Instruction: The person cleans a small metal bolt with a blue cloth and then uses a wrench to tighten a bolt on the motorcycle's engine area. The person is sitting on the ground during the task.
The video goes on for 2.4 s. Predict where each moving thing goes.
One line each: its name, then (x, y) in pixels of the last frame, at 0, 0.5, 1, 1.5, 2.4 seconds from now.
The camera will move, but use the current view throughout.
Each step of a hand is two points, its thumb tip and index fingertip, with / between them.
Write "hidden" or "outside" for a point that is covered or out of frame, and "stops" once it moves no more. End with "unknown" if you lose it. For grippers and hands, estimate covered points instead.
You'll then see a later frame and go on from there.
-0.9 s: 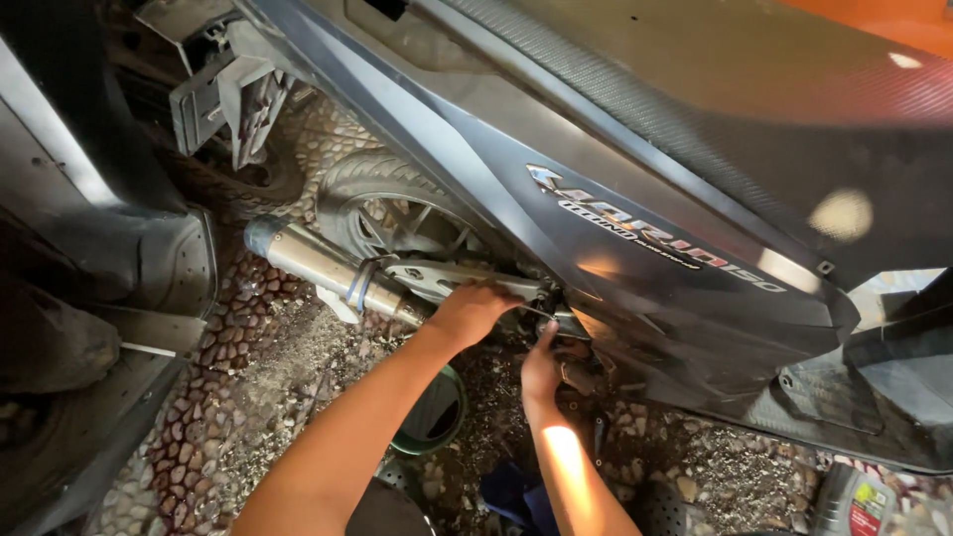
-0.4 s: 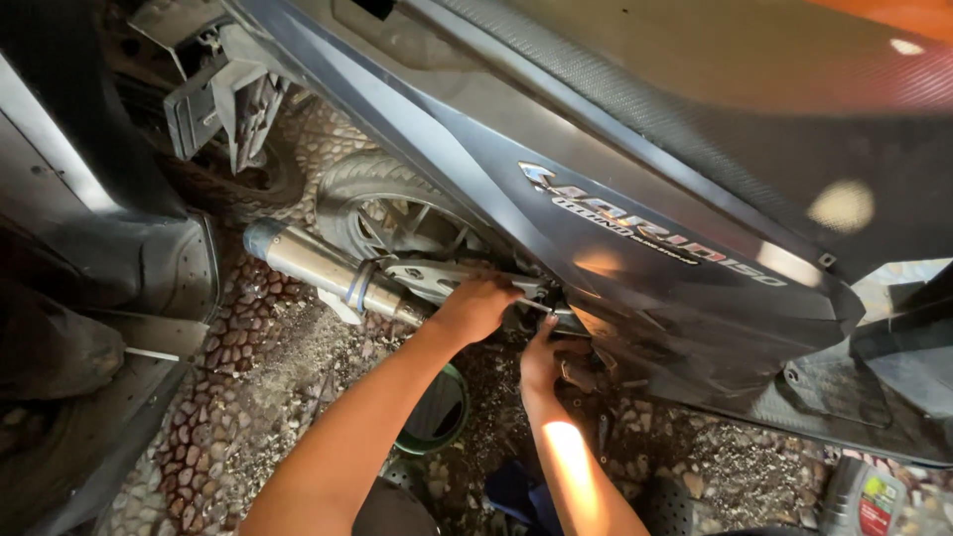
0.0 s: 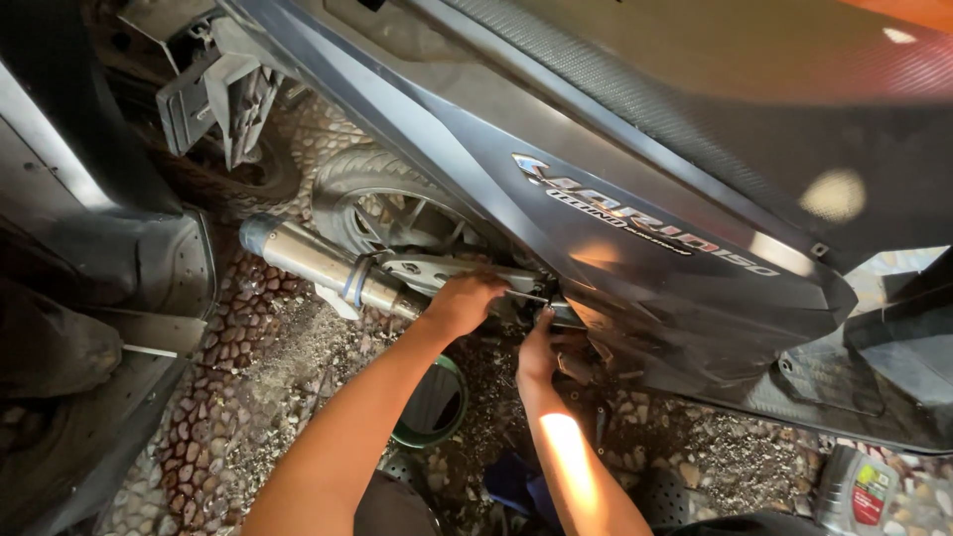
small metal wrench: (526, 296) (529, 315) (529, 302) (529, 310) (531, 293)
left hand: (488, 300)/(507, 288) (501, 321)/(507, 321) (487, 309)/(513, 291) (495, 316)/(502, 318) (496, 290)/(510, 280)
right hand: (549, 308)/(572, 335) (538, 317)/(557, 322) (545, 316)/(575, 328) (563, 349)/(565, 327) (545, 313)/(591, 336)

